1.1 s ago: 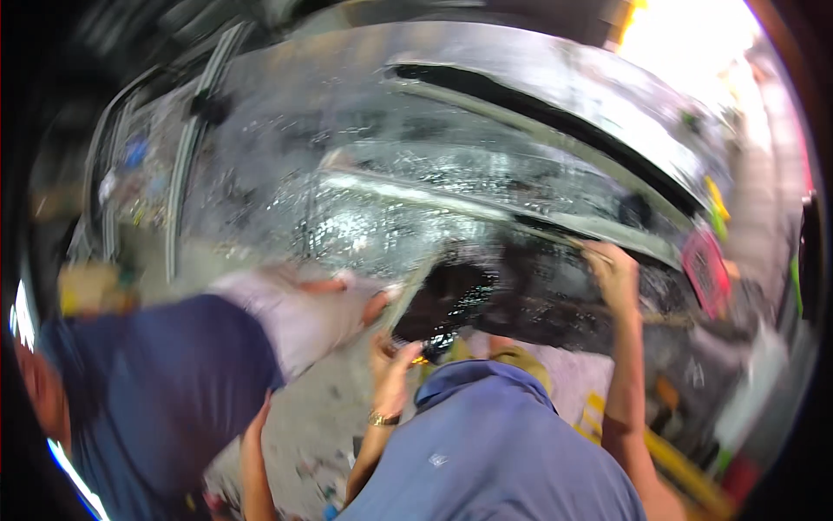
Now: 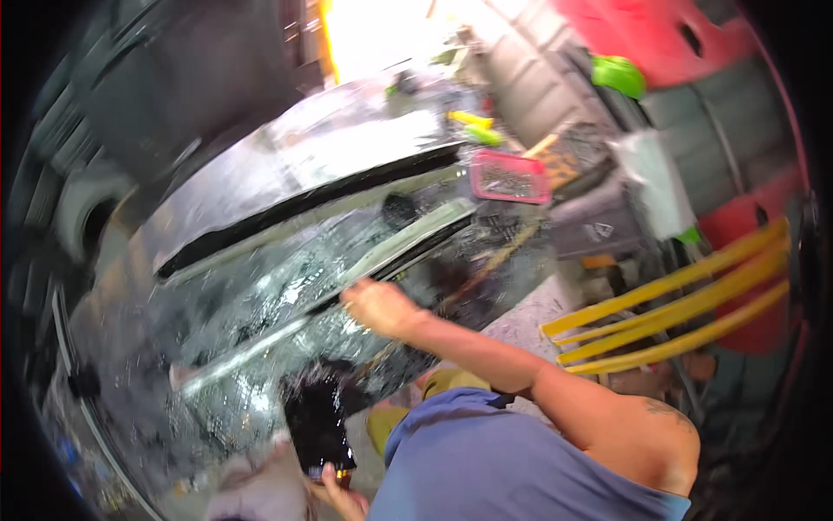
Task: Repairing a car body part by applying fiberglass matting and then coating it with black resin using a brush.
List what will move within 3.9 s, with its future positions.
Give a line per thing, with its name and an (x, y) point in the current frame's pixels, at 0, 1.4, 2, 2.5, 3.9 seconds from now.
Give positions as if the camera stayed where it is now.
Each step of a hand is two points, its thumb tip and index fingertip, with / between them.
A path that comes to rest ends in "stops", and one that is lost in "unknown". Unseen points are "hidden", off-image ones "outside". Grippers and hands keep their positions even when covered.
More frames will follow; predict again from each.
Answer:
rectangular tray of black resin: (316, 419) (307, 397) (304, 416) (289, 429) (262, 427)
wooden-handled brush: (338, 300) (341, 306) (313, 311) hidden (293, 341)
left hand: (327, 461)/(314, 455) (318, 442)/(307, 441) (318, 460)/(300, 459) (307, 469)/(296, 471) (258, 468)/(241, 458)
right hand: (369, 300)/(362, 293) (359, 306)/(350, 300) (322, 316)/(317, 310) (244, 367)/(242, 361) (296, 353)/(289, 342)

